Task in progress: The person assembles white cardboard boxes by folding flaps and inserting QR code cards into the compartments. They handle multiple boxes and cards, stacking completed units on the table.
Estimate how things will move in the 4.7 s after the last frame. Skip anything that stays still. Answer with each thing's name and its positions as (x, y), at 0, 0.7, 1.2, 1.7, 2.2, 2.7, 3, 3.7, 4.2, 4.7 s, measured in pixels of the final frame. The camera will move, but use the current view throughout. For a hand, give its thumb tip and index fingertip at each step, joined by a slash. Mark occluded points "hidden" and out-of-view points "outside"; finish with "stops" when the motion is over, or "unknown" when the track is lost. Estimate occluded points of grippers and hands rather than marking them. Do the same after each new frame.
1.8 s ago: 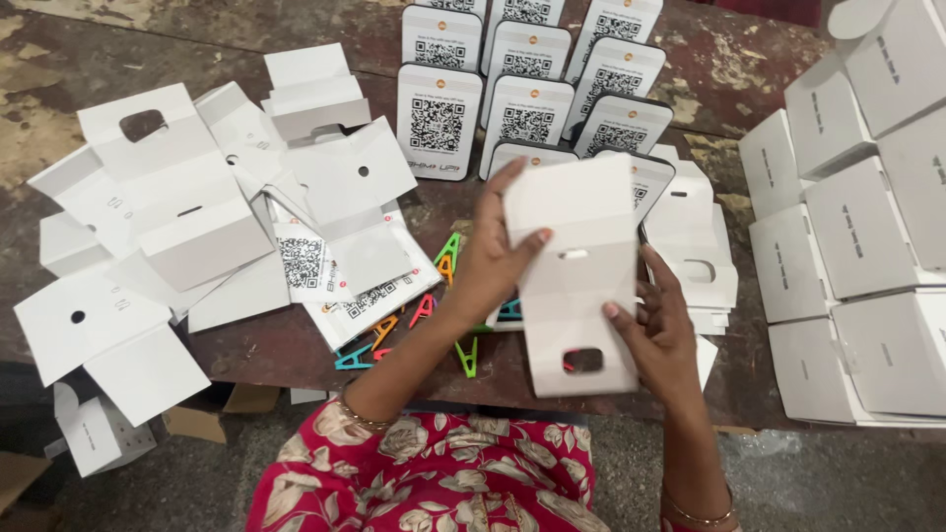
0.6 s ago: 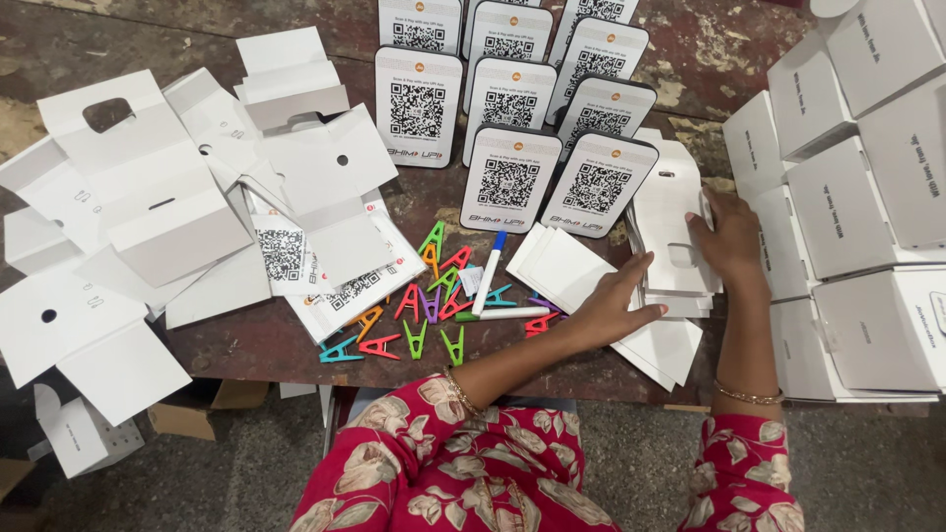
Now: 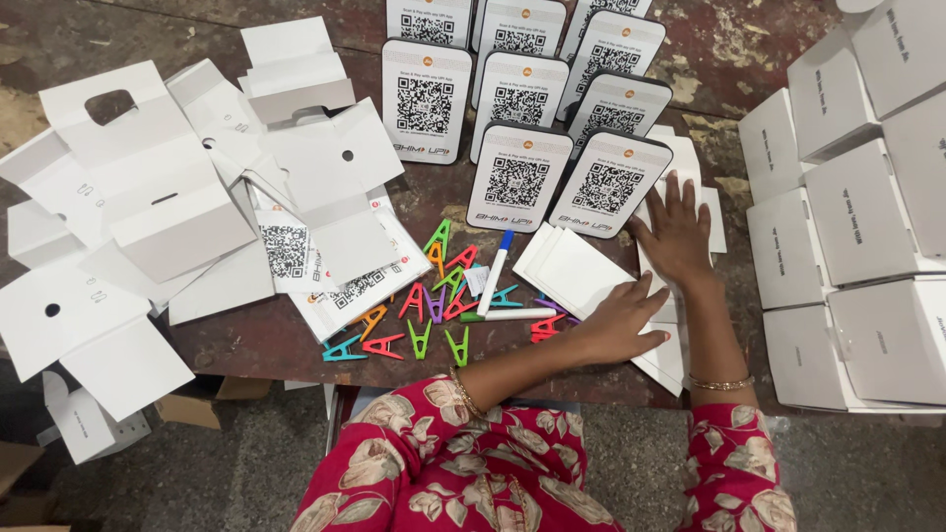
white cardboard insert with round hole: (321, 167) (321, 167) (321, 167) (321, 167) (318, 169) (313, 154) (261, 168) (447, 206) (512, 264) (765, 219)
left hand: (664, 339)/(664, 289) (639, 352)/(658, 308) (542, 313)/(565, 288) (389, 290)/(365, 247) (347, 299)/(358, 249) (290, 215)/(300, 191) (68, 157)/(52, 123) (379, 176)/(372, 145) (478, 214)/(480, 199) (649, 329)/(649, 251)
right hand: (630, 222)/(650, 187) (642, 219)/(653, 193) (628, 257)/(639, 235) (522, 294)/(519, 261) (505, 299)/(497, 271) (482, 296)/(468, 257) (464, 278)/(479, 203) (520, 297)/(519, 266) (557, 296)/(585, 224) (752, 265)/(843, 231)

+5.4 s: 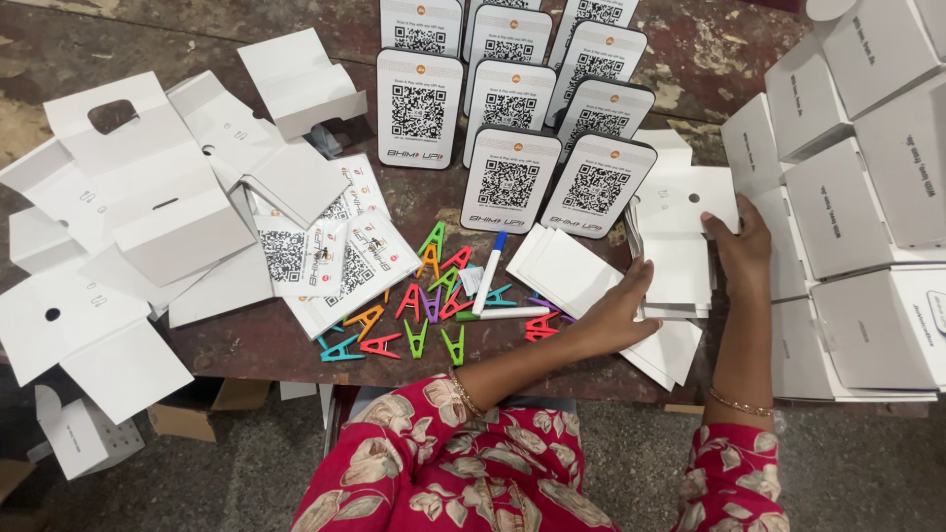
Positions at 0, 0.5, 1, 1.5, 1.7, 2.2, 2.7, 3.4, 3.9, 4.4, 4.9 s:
white cardboard insert with round hole: (674, 207) (668, 207) (665, 215) (661, 212) (658, 210) (649, 200) stops
bunch of plastic-wrapped QR code cards: (340, 266) (340, 266) (340, 266) (340, 266) (340, 266) (340, 266) (317, 261) (368, 282) (386, 289) (406, 291) (409, 287)
left hand: (659, 324)/(647, 261) (658, 329)/(654, 267) (650, 336)/(648, 278) (640, 342)/(647, 289) (636, 350)/(644, 302) (570, 334)/(581, 316) (377, 309)/(341, 258) (443, 340)/(441, 305) (368, 304)/(310, 254) (312, 253)/(281, 209) (301, 246)/(256, 202)
right hand: (706, 219)/(728, 197) (672, 208)/(691, 187) (624, 229)/(646, 189) (624, 225)/(644, 190) (629, 224)/(639, 198) (625, 252)/(629, 231) (498, 300)/(491, 274) (438, 280)/(423, 249) (409, 274)/(395, 224) (381, 250)/(370, 211) (297, 183)/(304, 151)

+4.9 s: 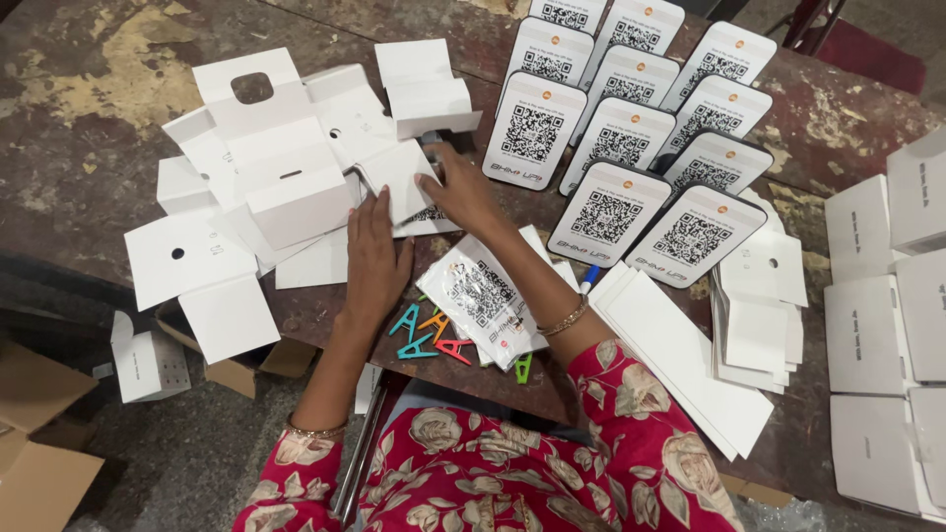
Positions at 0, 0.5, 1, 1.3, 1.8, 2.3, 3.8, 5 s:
white cardboard insert with oblong cutout: (424, 89) (424, 89) (424, 89) (424, 89) (424, 89) (431, 102) (599, 231) (881, 292)
white cardboard insert with round hole: (362, 130) (374, 137) (414, 152) (403, 168) (394, 162) (390, 163) (398, 154) (398, 154)
left hand: (409, 237)/(383, 189) (356, 212)/(326, 183) (376, 217)/(348, 185) (401, 227)/(366, 189) (387, 225)/(368, 197) (378, 220)/(363, 199) (534, 222)/(519, 181) (773, 385)/(774, 307)
right hand: (417, 178)/(428, 149) (432, 179)/(431, 174) (479, 201)/(480, 185) (451, 232)/(461, 244) (463, 194)/(454, 175) (452, 142)/(453, 141) (678, 311)/(682, 299) (899, 331)/outside

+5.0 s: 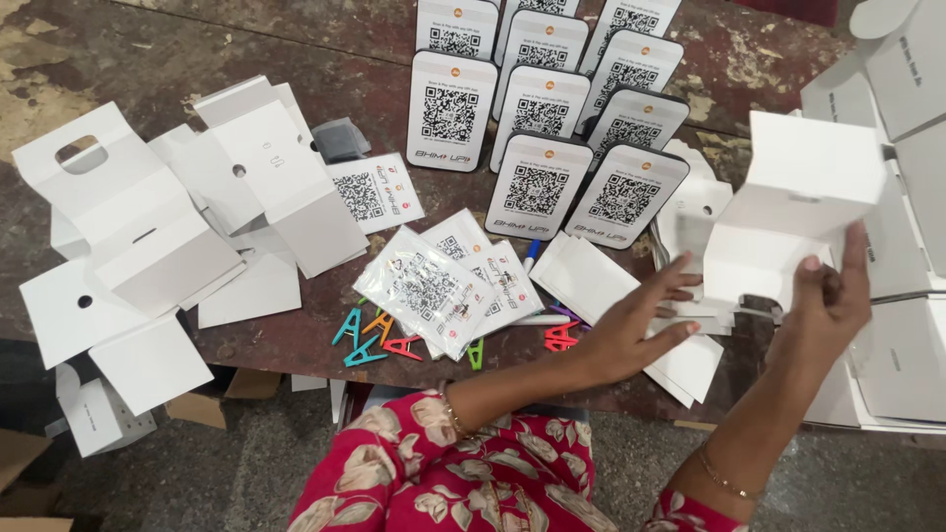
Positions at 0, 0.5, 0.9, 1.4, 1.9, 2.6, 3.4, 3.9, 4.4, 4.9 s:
white cardboard insert with oblong cutout: (783, 222) (702, 229) (696, 229) (696, 219) (699, 215) (686, 228) (696, 217) (707, 233) stops
white cardboard insert with round hole: (272, 160) (272, 160) (272, 160) (272, 160) (272, 160) (272, 160) (272, 160) (272, 160) (259, 153) (364, 151)
left hand: (696, 328)/(689, 253) (700, 325)/(694, 269) (699, 316)/(687, 268) (680, 334)/(682, 285) (663, 344)/(676, 298) (652, 357)/(665, 313) (647, 358)/(682, 316) (317, 220)/(270, 182) (299, 215)/(228, 178) (389, 238)/(370, 202)
right hand: (804, 256)/(854, 225) (734, 243)/(737, 216) (721, 237)/(745, 209) (647, 235)/(679, 192) (649, 232)/(679, 194) (632, 247)/(660, 204) (649, 228)/(676, 193) (608, 253)/(604, 233) (466, 296)/(458, 281) (461, 250)/(462, 198)

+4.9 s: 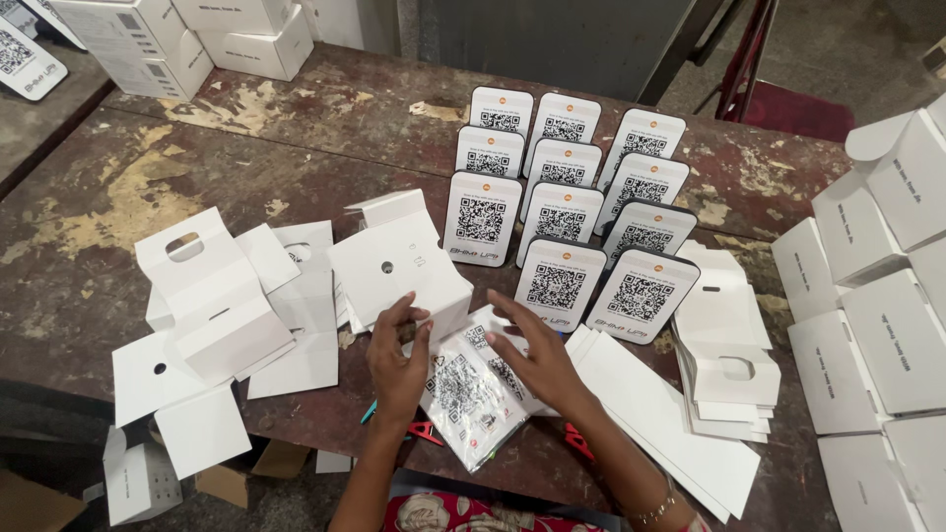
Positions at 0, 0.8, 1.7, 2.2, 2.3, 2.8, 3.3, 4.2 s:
white cardboard insert with round hole: (412, 260) (403, 257) (388, 244) (422, 263) (428, 271) (436, 277) (457, 283) (533, 275)
white cardboard insert with round hole: hidden hidden hidden hidden hidden hidden (423, 279) (436, 260)
left hand: (427, 326)/(413, 295) (417, 324)/(387, 298) (392, 308)/(385, 299) (418, 334)/(434, 319) (425, 338)/(439, 326) (450, 348)/(449, 327) (421, 337)/(424, 312) (416, 320)/(417, 313)
right hand: (490, 339)/(492, 293) (462, 322)/(459, 301) (450, 342)/(448, 304) (481, 306)/(476, 283) (481, 308)/(481, 280) (466, 329)/(481, 281) (456, 338)/(482, 273) (567, 300)/(515, 280)

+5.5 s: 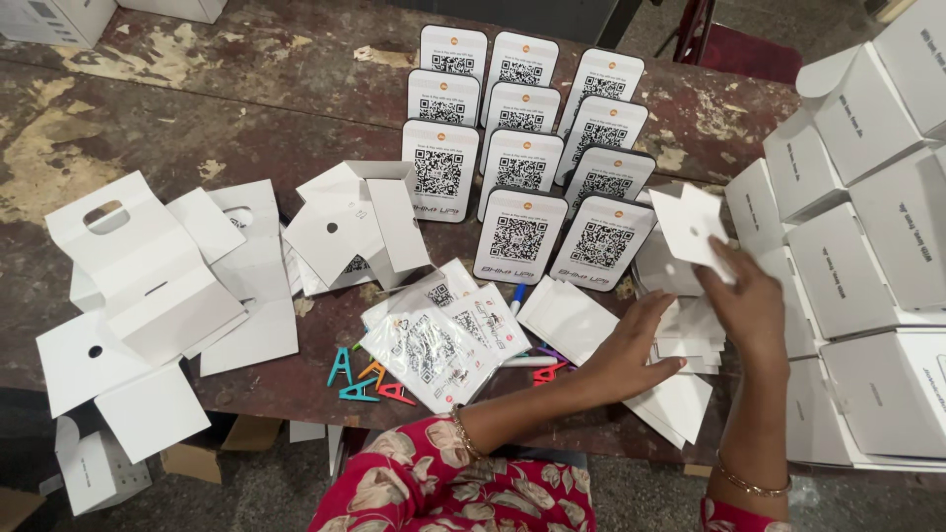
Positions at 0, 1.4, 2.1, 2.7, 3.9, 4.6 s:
white cardboard insert with round hole: (684, 244) (680, 266) (679, 261) stops
white cardboard insert with round hole: (390, 219) (390, 219) (390, 219) (390, 219) (467, 229) (530, 285)
left hand: (685, 363)/(671, 292) (654, 366)/(645, 309) (652, 389)/(662, 348) (630, 373)/(645, 330) (413, 255)/(413, 226) (466, 258)/(456, 229)
right hand: (700, 270)/(717, 239) (628, 284)/(647, 248) (630, 284)/(648, 247) (649, 288)/(658, 267) (522, 334)/(553, 255) (575, 310)/(584, 276)

